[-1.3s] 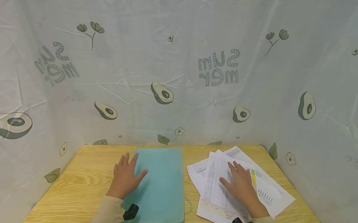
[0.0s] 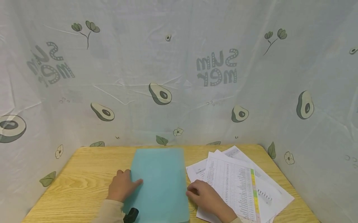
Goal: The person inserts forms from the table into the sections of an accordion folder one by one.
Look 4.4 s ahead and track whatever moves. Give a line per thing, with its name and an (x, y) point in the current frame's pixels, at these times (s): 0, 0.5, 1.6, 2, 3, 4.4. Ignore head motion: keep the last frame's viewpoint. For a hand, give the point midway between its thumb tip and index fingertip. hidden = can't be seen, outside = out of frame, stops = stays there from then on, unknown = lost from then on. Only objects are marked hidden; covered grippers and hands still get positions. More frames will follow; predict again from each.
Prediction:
translucent blue accordion folder: (158, 185) (155, 185) (150, 184) (144, 181) (157, 178) (156, 178)
left hand: (140, 177) (188, 189) (173, 180) (173, 179) (170, 176) (160, 168)
right hand: (189, 192) (193, 187) (185, 199) (185, 198) stops

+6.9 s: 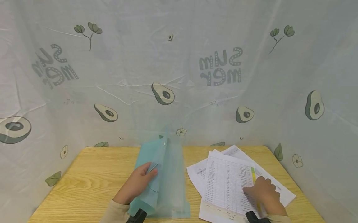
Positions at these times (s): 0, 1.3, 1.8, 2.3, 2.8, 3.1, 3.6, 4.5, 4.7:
printed form with colored stripe: (230, 188) (224, 186) (218, 181) (215, 183) (212, 182) (215, 182) (212, 181) (217, 166) (217, 166)
right hand: (254, 187) (252, 183) (246, 174) (242, 189) (240, 189) (241, 183) (237, 178) (245, 165) (245, 165)

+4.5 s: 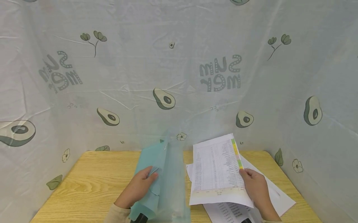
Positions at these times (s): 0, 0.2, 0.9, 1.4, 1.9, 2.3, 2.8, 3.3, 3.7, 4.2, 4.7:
printed form with colored stripe: (218, 170) (218, 170) (210, 167) (209, 165) (209, 162) (196, 168) (189, 174) (186, 176) (185, 174) (185, 173) (180, 175)
right hand: (245, 169) (245, 169) (238, 165) (236, 161) (237, 160) (223, 164) (214, 168) (208, 171) (209, 170) (210, 174) (205, 175)

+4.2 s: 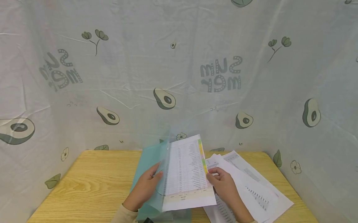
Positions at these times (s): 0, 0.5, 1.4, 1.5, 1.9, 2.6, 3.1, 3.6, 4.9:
printed form with colored stripe: (185, 173) (180, 175) (177, 175) (176, 175) (176, 175) (177, 175) (176, 175) (174, 175) (173, 176)
right hand: (210, 174) (204, 175) (199, 177) (198, 178) (199, 180) (200, 181) (197, 182) (195, 182) (191, 186)

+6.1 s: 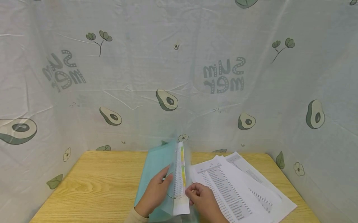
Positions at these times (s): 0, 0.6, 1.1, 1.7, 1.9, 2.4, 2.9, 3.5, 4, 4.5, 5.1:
white form with gray table: (229, 193) (229, 193) (229, 193) (228, 193) (226, 193) (225, 193) (225, 190) (224, 185) (225, 177) (224, 175) (220, 175)
left hand: (177, 168) (171, 165) (168, 164) stops
right hand: (188, 191) (201, 181) (240, 178) (251, 185) (248, 186) (247, 188) (248, 183) (249, 175) (250, 170) (250, 169) (246, 169)

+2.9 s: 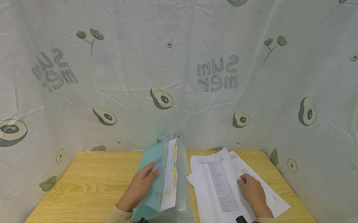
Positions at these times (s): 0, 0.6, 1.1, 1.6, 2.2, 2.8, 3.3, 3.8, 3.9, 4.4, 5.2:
white form with gray table: (220, 188) (219, 182) (219, 175) (219, 173) (214, 173) (214, 171) (217, 170) (207, 174) (206, 174) (201, 173) (190, 176)
right hand: (243, 180) (243, 172) (245, 168) (245, 166) (240, 166) (240, 164) (244, 162) (234, 165) (232, 165) (228, 166) (215, 168)

